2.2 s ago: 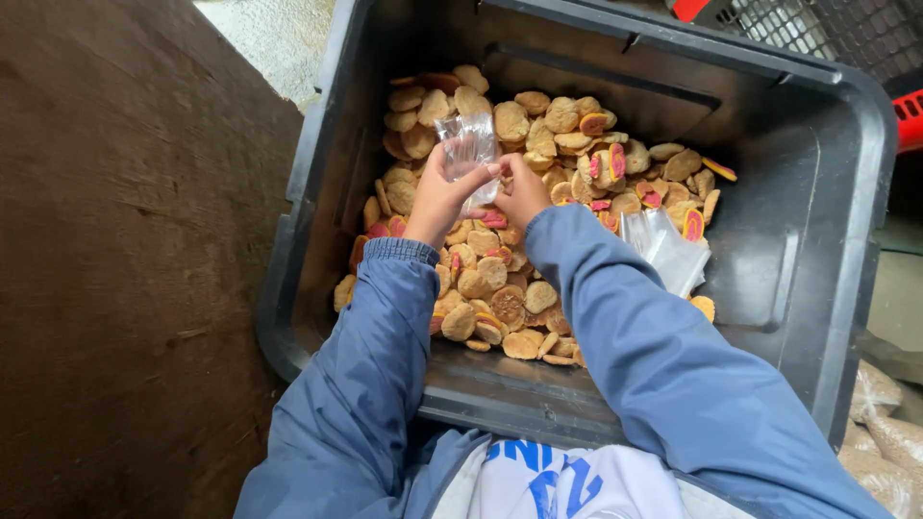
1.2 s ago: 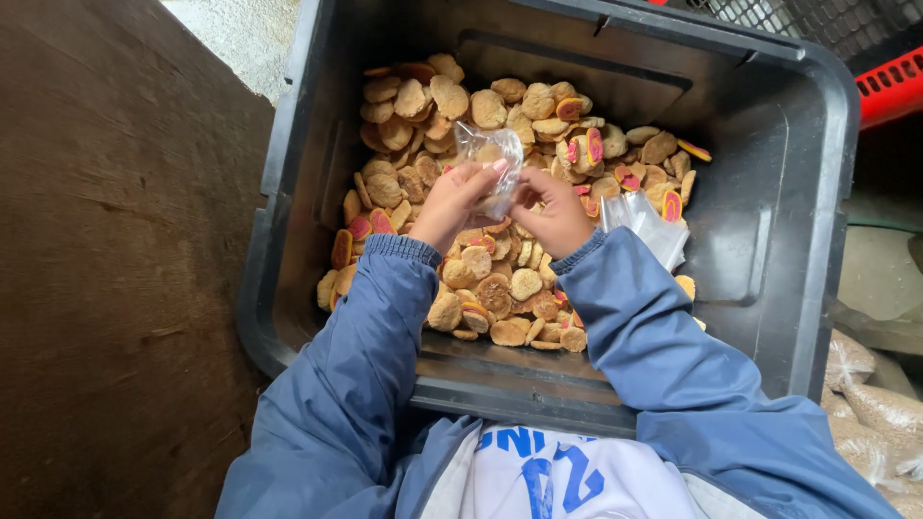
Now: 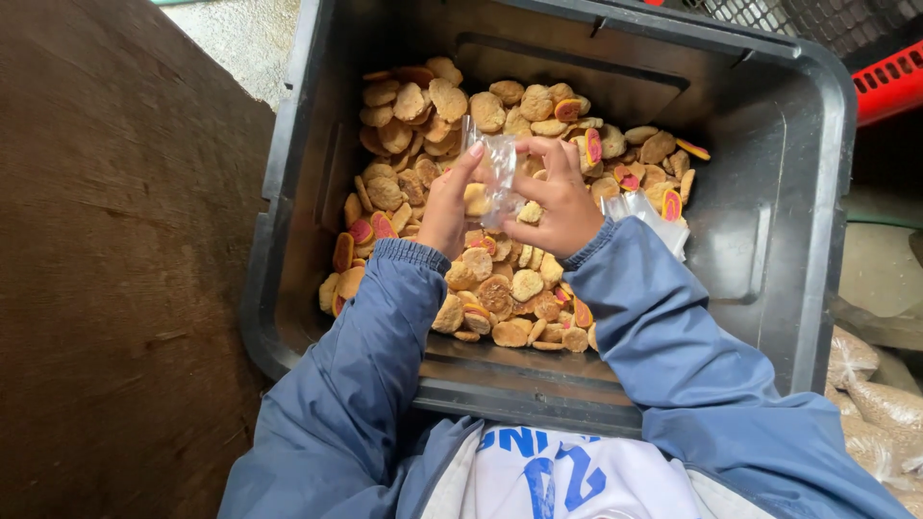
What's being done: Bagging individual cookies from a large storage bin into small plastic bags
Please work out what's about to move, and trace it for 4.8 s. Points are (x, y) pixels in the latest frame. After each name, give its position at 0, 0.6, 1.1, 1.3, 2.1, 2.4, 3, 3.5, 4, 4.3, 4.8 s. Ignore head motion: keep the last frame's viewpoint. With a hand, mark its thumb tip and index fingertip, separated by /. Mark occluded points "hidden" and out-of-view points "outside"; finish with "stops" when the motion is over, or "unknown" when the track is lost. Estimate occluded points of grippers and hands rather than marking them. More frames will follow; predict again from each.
small clear plastic bag: (492, 173) (504, 177) (514, 168) (469, 138) (458, 127) (476, 139) (494, 159) (481, 154) (466, 142) (474, 147) (536, 190)
pale oval cookie: hidden hidden hidden hidden hidden (552, 144) (482, 174) (461, 173) (440, 167) (451, 170) (515, 196)
pale round cookie: (537, 102) (537, 102) (537, 102) (537, 102) (537, 102) (537, 102) (537, 102) (537, 102) (533, 99) (532, 123) (571, 197)
left hand: (488, 143)/(500, 177) (512, 165)/(513, 176) (520, 193)/(515, 186) (475, 162)/(481, 166) (467, 147)/(470, 147) (483, 156)/(483, 152) (504, 164)/(504, 163) (492, 159)/(490, 162) (472, 143)/(473, 148) (485, 151)/(480, 153) (556, 206)/(542, 182)
right hand: (497, 224)/(508, 193) (503, 180)/(514, 163) (511, 172)/(509, 127) (537, 98)/(515, 88) (503, 107)/(504, 92) (580, 141)/(596, 114) (521, 183)/(519, 168) (510, 175)/(507, 169) (532, 102)/(543, 82) (548, 116)/(563, 99) (589, 185)/(583, 175)

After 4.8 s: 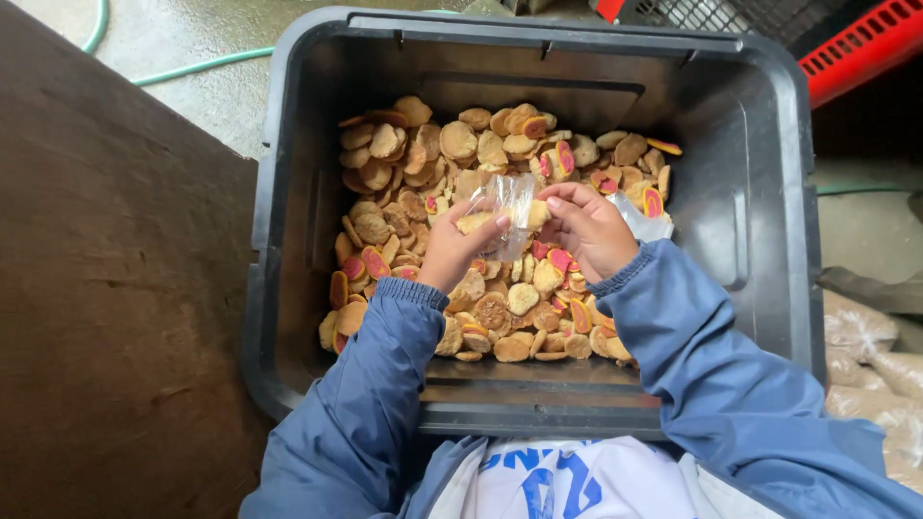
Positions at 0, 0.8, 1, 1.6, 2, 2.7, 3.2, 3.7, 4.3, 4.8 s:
small clear plastic bag: (498, 213) (411, 174) (417, 174) (431, 179) (448, 185) (476, 211) (470, 217) (434, 189) (446, 192) (462, 210)
tan round cookie: (457, 140) (457, 140) (457, 140) (485, 154) (504, 164) (486, 202) hidden hidden hidden hidden
smooth golden round cookie: hidden hidden hidden hidden (447, 151) (447, 151) (447, 151) (447, 151) (471, 137) (450, 193)
left hand: (517, 226)/(503, 205) (410, 168)/(416, 175) (413, 168)/(417, 179) (429, 170)/(427, 175) (447, 181)/(440, 178) (473, 195)/(484, 187) (471, 200)/(472, 180) (404, 168)/(425, 166) (423, 178)/(428, 169) (444, 182)/(454, 173)
right hand: (549, 202)/(543, 193) (526, 120)/(521, 113) (494, 122)/(488, 116) (467, 154)/(466, 141) (513, 174)/(513, 152) (499, 207)/(497, 188) (488, 210)/(485, 200) (490, 133)/(486, 126) (494, 143)/(495, 122) (485, 192)/(486, 172)

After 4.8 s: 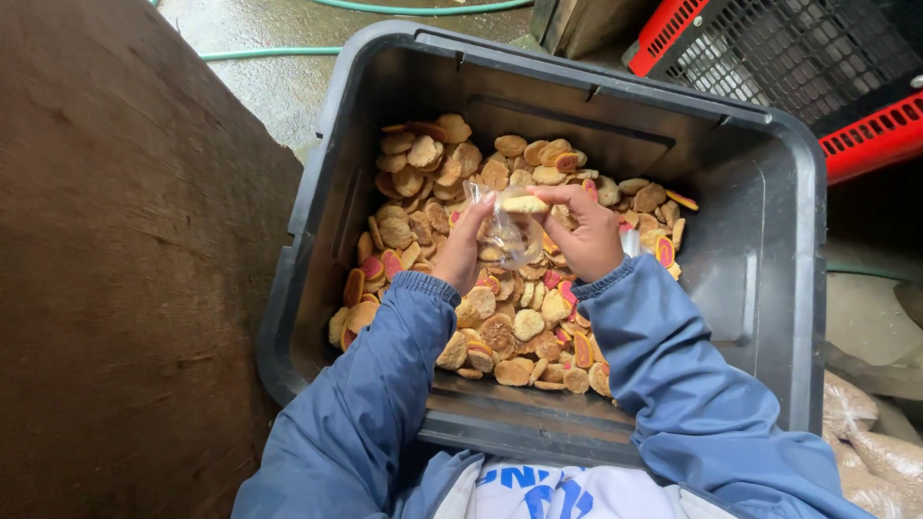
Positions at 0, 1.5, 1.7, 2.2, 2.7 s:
small clear plastic bag: (505, 226) (524, 228) (521, 225) (583, 266) hidden
left hand: (497, 196)/(500, 190) (501, 205)/(509, 197) (491, 199)/(498, 195) (563, 238)/(541, 214) (577, 325)/(567, 318)
right hand: (532, 212)/(537, 193) (545, 230)/(528, 195) (495, 277)/(505, 226) (591, 271)/(591, 265) (573, 344)/(575, 342)

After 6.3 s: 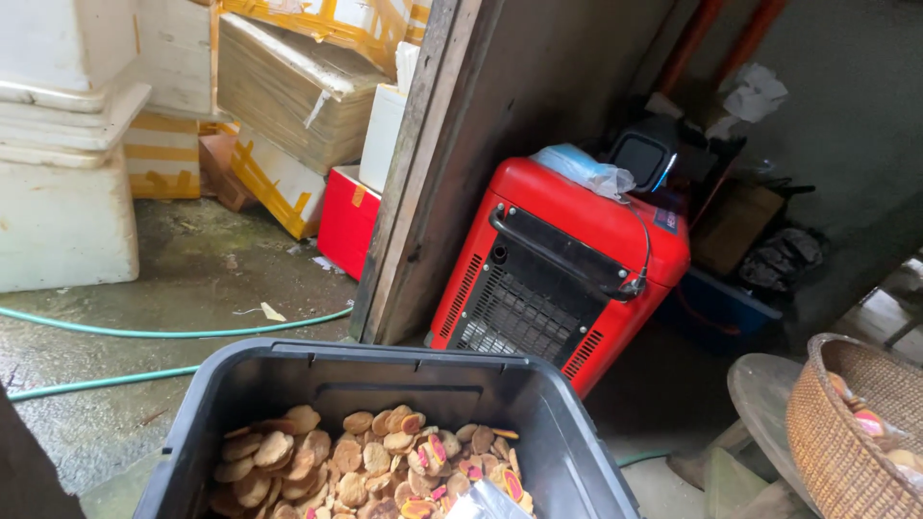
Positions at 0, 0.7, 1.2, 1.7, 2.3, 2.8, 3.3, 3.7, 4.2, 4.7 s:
small clear plastic bag: hidden hidden hidden outside (480, 427) (495, 409) (485, 400) (490, 405) (464, 473) outside

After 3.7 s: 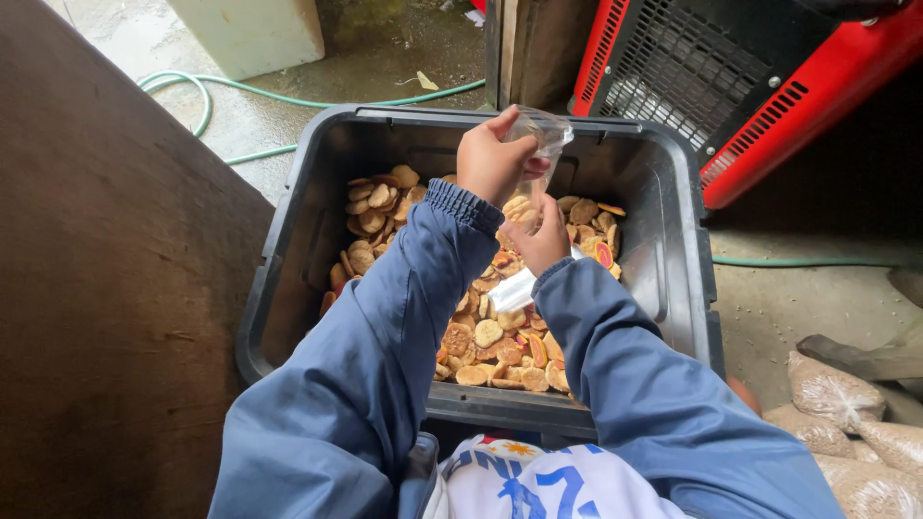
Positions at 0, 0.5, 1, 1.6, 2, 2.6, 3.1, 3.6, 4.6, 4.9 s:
small clear plastic bag: (531, 176) (504, 237) (472, 273) (474, 283) (483, 285) (470, 280) (475, 279) (481, 279) (481, 283) (474, 282)
golden round cookie: hidden hidden hidden hidden hidden hidden hidden hidden (502, 248) (486, 288)
left hand: (533, 144)/(515, 110) (485, 237)/(499, 196) (462, 276)/(485, 248) (466, 286)/(490, 264) (471, 288)/(489, 266) (467, 285)/(483, 251) (467, 287)/(484, 253) (466, 288)/(485, 254) (472, 284)/(487, 251) (478, 288)/(489, 253)
right hand: (500, 222)/(534, 196) (547, 208)/(541, 216) (475, 213)/(467, 203) (453, 205)/(440, 199) (467, 217)/(473, 209) (486, 282)/(492, 273) (493, 293)/(501, 290) (492, 212)/(496, 212) (514, 251)/(517, 242) (488, 301)/(497, 294)

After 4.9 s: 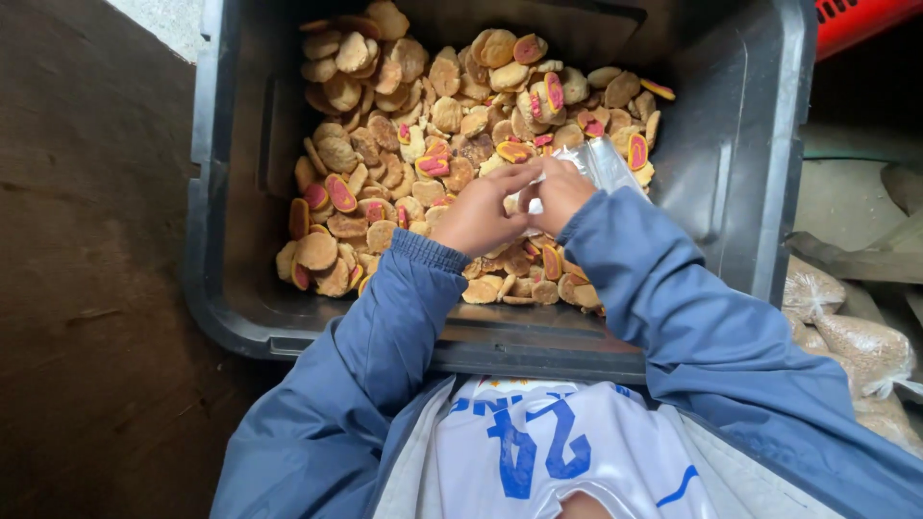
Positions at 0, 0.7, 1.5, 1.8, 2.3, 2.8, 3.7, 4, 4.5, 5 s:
small clear plastic bag: (519, 209) (535, 222) (522, 205) (529, 212) (527, 214) (539, 223) (534, 235) (533, 223) (533, 219) (525, 213)
pale golden round cookie: hidden hidden (537, 102) (527, 206) (517, 206) hidden hidden hidden hidden hidden
pale oval cookie: hidden hidden hidden hidden hidden hidden hidden hidden (517, 75) (537, 209)
left hand: (525, 218)/(542, 169) (524, 228)/(551, 186) (510, 208)/(527, 158) (523, 216)/(544, 168) (515, 216)/(539, 166) (531, 232)/(558, 197) (531, 239)/(553, 210) (529, 239)/(548, 215) (528, 225)/(549, 185) (516, 215)/(539, 168)
right hand: (519, 221)/(530, 211) (499, 108)/(498, 103) (538, 113)/(552, 101) (532, 208)/(538, 197) (533, 198)/(542, 194) (479, 98)/(479, 95) (463, 86)/(447, 63) (442, 71)/(446, 73) (534, 98)/(539, 79) (543, 223)/(555, 208)

